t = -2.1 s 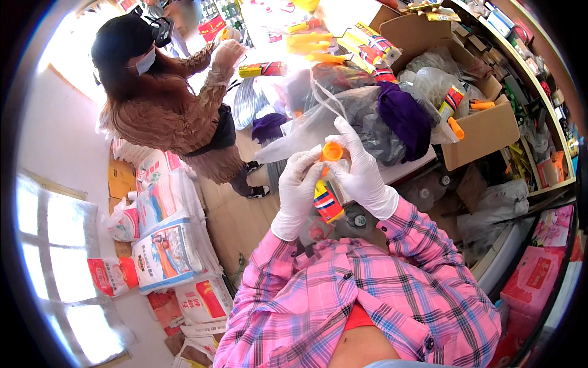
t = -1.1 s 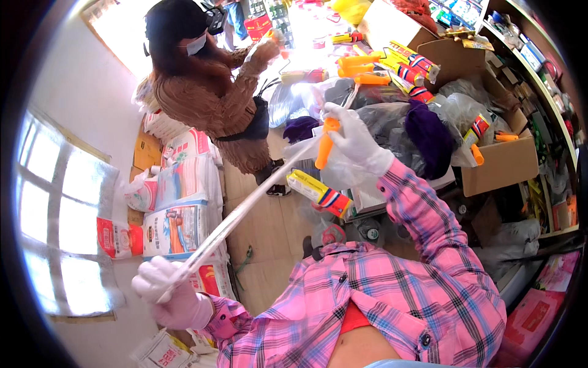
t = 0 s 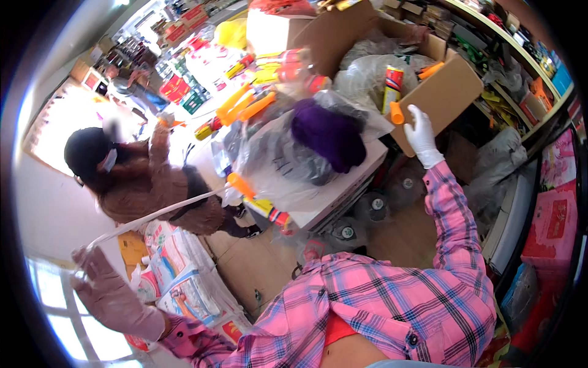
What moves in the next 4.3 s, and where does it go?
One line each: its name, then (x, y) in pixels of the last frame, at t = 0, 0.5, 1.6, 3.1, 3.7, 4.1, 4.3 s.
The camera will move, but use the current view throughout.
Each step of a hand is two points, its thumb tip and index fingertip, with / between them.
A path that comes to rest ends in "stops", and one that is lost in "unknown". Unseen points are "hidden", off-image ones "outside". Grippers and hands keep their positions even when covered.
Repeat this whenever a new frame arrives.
paint roller with orange handle and yellow-red wrapper: (243, 188) (241, 170) (241, 208) (250, 194) stops
paint roller with orange handle and yellow-red wrapper: (396, 110) (397, 95) (288, 150) (261, 326) (239, 222) (240, 210) (239, 208)
white plastic string: (152, 217) (129, 186) (188, 237) (237, 256) (215, 225) (222, 227) (230, 227)
right hand: (408, 122)/(410, 106) (391, 97)/(390, 88) (261, 137)/(251, 104) (280, 357)/(240, 334) (242, 227)/(230, 207) (244, 217)/(233, 190) (243, 216)/(233, 187)

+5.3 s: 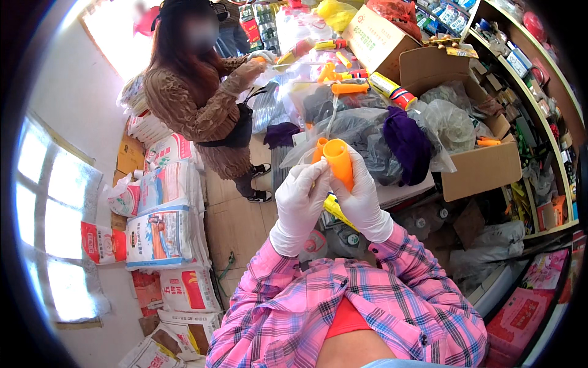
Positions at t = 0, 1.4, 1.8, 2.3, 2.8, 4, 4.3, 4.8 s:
paint roller with orange handle and yellow-red wrapper: (341, 169) (341, 185) (341, 191) (345, 189) (336, 190) (358, 200) (372, 208) (378, 208)
white plastic string: (314, 163) (308, 175) (304, 177) (302, 175) (299, 171) (314, 180) (313, 180) (321, 187)
left hand: (327, 175)/(323, 164) (327, 197)/(316, 194) (333, 204)/(321, 203) (333, 205)/(327, 198) (332, 204)/(322, 171) (374, 214)/(367, 183) (385, 229)/(386, 195) (390, 228)/(394, 194)
right hand: (333, 178)/(341, 145) (334, 195)/(347, 163) (332, 202)/(345, 169) (335, 199)/(349, 169) (331, 203)/(331, 167) (388, 213)/(375, 200) (396, 223)/(389, 212) (399, 217)/(399, 209)

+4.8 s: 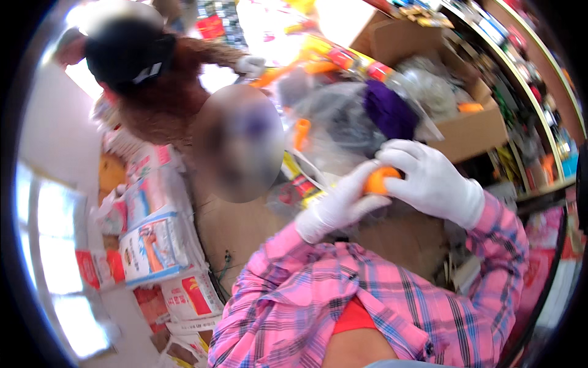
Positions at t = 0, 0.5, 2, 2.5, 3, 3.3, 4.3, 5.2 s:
paint roller with orange handle and yellow-red wrapper: (372, 183) (392, 183) (424, 180) (422, 183) (424, 183) (419, 175) stops
white plastic string: (310, 169) (334, 168) (365, 157) (358, 152) (362, 151) (359, 146) (353, 148) (361, 150)
left hand: (386, 202)/(385, 167) (395, 193)/(404, 167) (430, 198)/(434, 166) (428, 198)/(433, 171) (427, 198)/(430, 170) (427, 190)/(427, 160) stops
right hand: (396, 190)/(395, 181) (424, 186)/(413, 175) (440, 202)/(448, 175) (431, 206)/(433, 185) (449, 187)/(451, 181) (454, 161)/(455, 159) (446, 165)/(445, 166) (445, 173)/(445, 167)

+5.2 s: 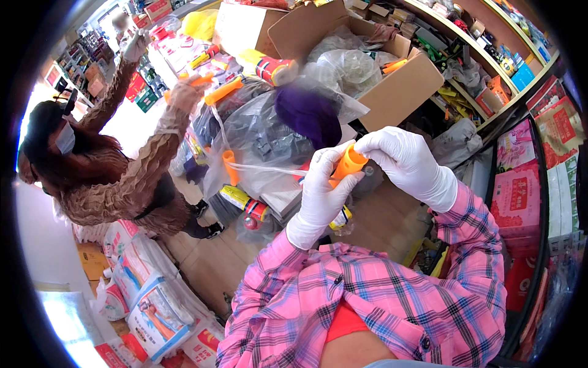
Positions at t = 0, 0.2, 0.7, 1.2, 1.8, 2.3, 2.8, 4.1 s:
paint roller with orange handle and yellow-red wrapper: (345, 167) (347, 165) (352, 162) (354, 161) (361, 160) (363, 166) (354, 170) (351, 163)
white plastic string: (271, 169) (270, 169) (270, 167) (270, 167) (270, 168) (271, 170) (299, 171) (280, 173)
left hand: (358, 179)/(349, 147) (361, 176)/(351, 144) (365, 170)/(354, 139) (369, 171)/(350, 150) (371, 173)/(354, 153) (373, 177)/(358, 159) (358, 173)/(348, 161) (359, 173)/(344, 158)
right hand: (368, 154)/(364, 149) (372, 153)/(364, 147) (378, 150)/(374, 144) (371, 147)/(371, 147) (388, 154)/(378, 153) (389, 157)/(383, 157) (365, 167)/(365, 161) (380, 130)/(373, 133)

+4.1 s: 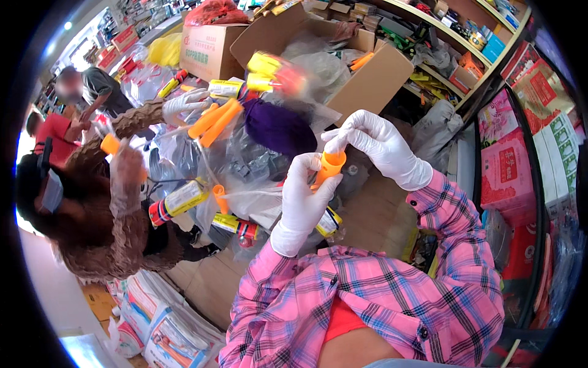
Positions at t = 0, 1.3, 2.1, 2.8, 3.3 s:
paint roller with orange handle and yellow-red wrapper: (327, 171) (323, 166) (330, 161) (298, 175) (187, 213)
white plastic string: (257, 193) (250, 194) (250, 192) (279, 159) (197, 208)
left hand: (337, 179)/(319, 167) (337, 174)/(316, 161) (331, 166)/(319, 155) (273, 159)/(278, 158) (157, 151)/(166, 151)
right hand: (349, 134)/(343, 138) (338, 151)/(337, 144) (336, 150)/(335, 152) (301, 175)/(285, 145) (222, 226)/(203, 196)

